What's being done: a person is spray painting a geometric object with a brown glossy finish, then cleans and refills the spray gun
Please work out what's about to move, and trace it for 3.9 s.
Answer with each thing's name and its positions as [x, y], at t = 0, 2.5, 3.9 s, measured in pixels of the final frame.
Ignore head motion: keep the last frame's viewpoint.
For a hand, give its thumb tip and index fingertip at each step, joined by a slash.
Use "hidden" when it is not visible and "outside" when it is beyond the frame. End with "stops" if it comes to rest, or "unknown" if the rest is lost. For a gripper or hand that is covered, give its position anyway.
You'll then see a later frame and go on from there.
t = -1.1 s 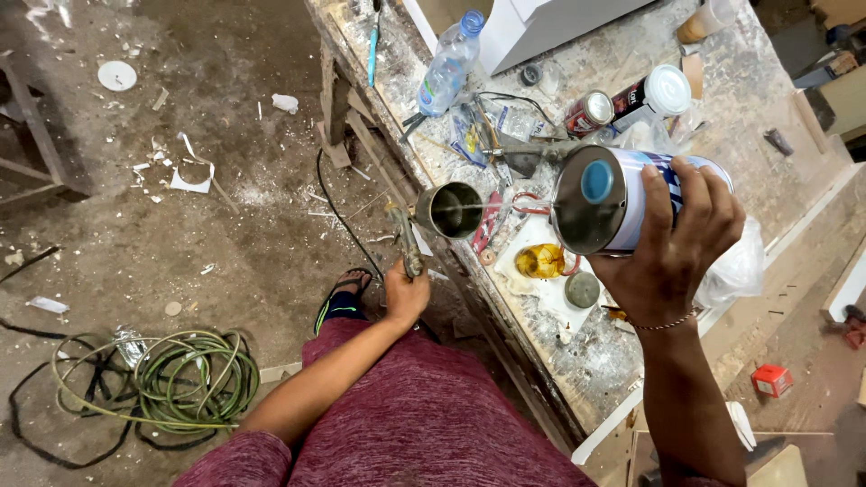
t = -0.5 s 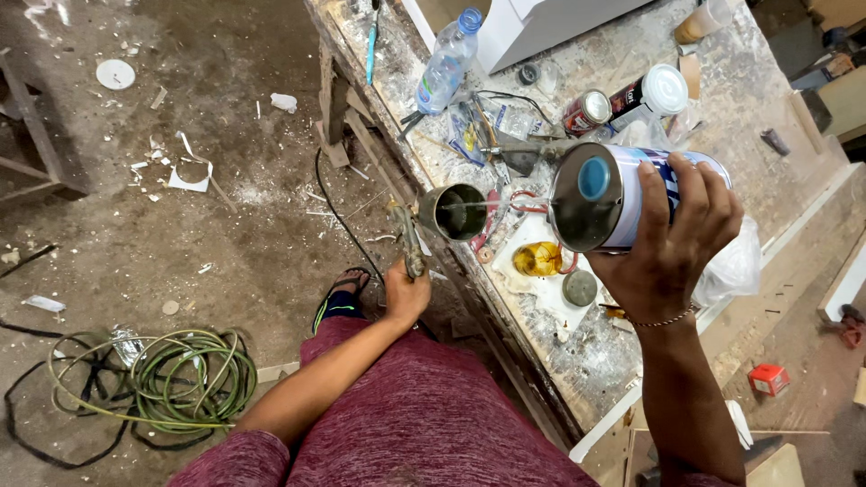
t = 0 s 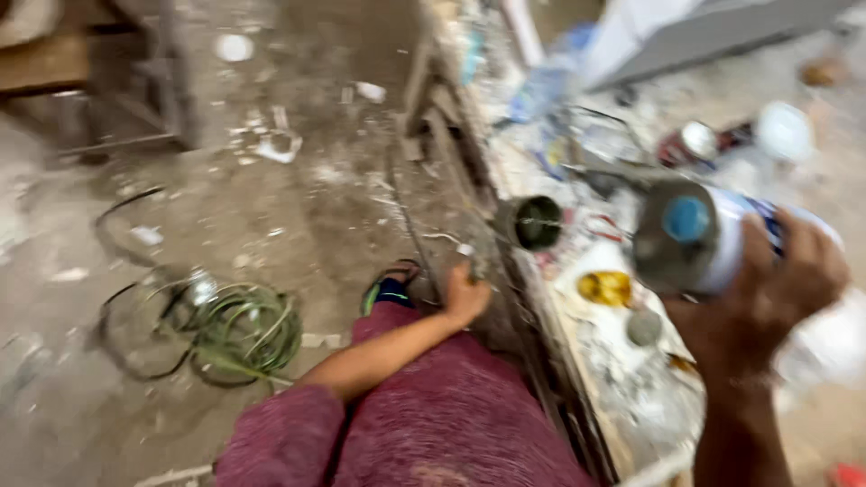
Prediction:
metal spray gun with paint cup: [498, 237] [339, 236] [338, 172]
left hand: [483, 275]/[487, 276] [345, 259]/[339, 271] [281, 131]/[281, 135]
right hand: [645, 263]/[747, 218] [450, 311]/[475, 295] [313, 195]/[320, 186]

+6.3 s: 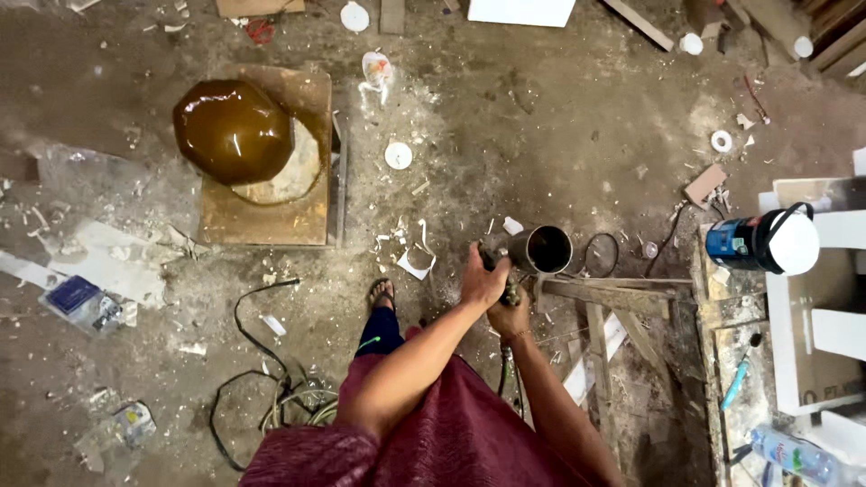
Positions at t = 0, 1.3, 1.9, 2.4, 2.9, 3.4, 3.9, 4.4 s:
metal spray gun with paint cup: [521, 264] [442, 349] outside outside outside outside outside outside
green air hose: [505, 375] [501, 449] outside outside outside outside outside outside
left hand: [511, 255]/[476, 239] [429, 415]/[401, 388] outside outside outside outside outside outside
right hand: [483, 288]/[485, 285] [448, 355]/[448, 350] outside outside outside outside outside outside

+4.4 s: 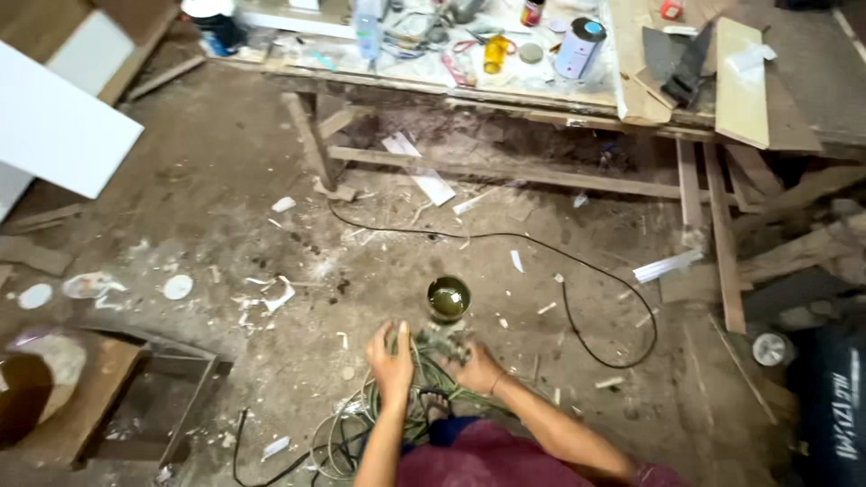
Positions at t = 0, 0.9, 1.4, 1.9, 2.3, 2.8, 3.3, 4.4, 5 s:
metal spray gun with paint cup: [444, 329] [536, 235] [565, 234] [654, 264] [708, 371] outside outside outside outside
round grey paint cup lid: [530, 53] [530, 53] [602, 106] [730, 200] [794, 392] outside outside outside outside
green air hose: [467, 399] [541, 344] [584, 312] [625, 373] [583, 445] [543, 429] [507, 416] outside outside
left hand: [402, 329]/[391, 324] [535, 88]/[539, 65] [527, 69]/[524, 69] [716, 199]/[762, 179] [771, 379]/[838, 427] outside outside outside outside
right hand: [446, 359]/[440, 354] [516, 245]/[511, 239] [549, 242]/[549, 231] [627, 262]/[637, 259] [693, 355]/[710, 364] outside outside outside outside

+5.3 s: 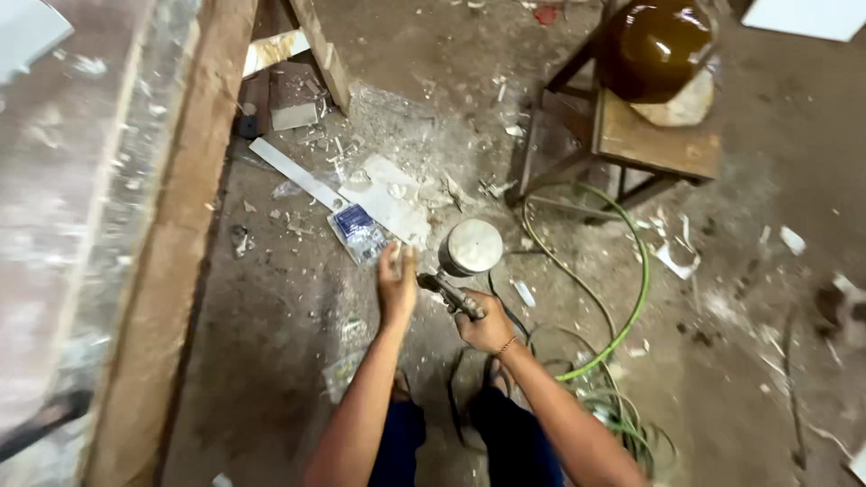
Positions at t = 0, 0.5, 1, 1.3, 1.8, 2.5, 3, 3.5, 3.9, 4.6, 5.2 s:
metal spray gun with paint cup: [455, 283] [404, 261] [395, 264] [398, 267] [394, 270] [397, 266] [385, 304] [396, 315] stops
round grey paint cup lid: [475, 245] [408, 231] [397, 233] [403, 236] [394, 237] hidden hidden hidden hidden hidden hidden
green air hose: [644, 277] [573, 252] [571, 255] [566, 259] [572, 256] [562, 270] [569, 324] [573, 325] [563, 310] stops
left hand: [410, 250]/[396, 244] [383, 258]/[379, 259] [374, 262]/[374, 262] [377, 271]/[377, 271] [374, 272]/[375, 273] [358, 340]/[351, 336] [370, 313]/[374, 308] [376, 312]/[376, 313] [372, 314]/[373, 314] [373, 320]/[373, 321] [376, 325]/[375, 326]
right hand: [459, 308]/[452, 303] [408, 283]/[404, 280] [399, 285]/[395, 280] [400, 289]/[397, 285] [398, 293]/[395, 288] [397, 286]/[409, 282] [389, 326]/[392, 319] [401, 341]/[398, 337] [397, 335]/[395, 333] stops

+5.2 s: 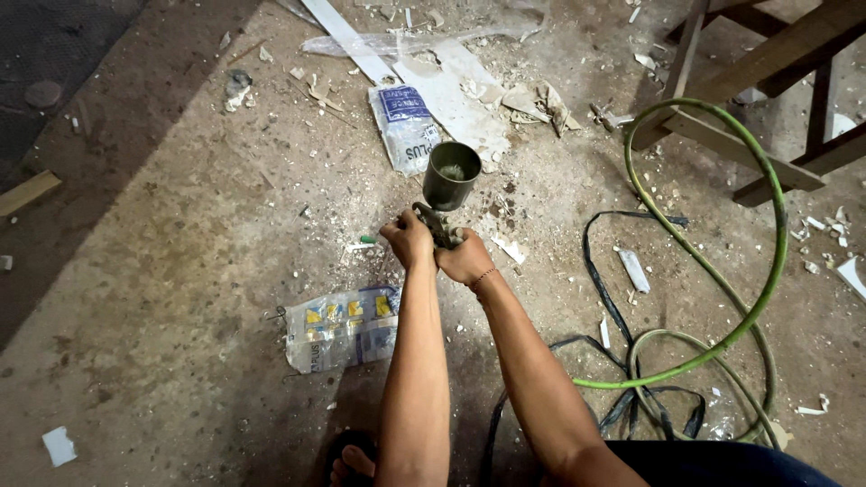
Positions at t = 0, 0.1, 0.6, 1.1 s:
green air hose: [781, 227] [783, 228] [784, 245] [784, 247]

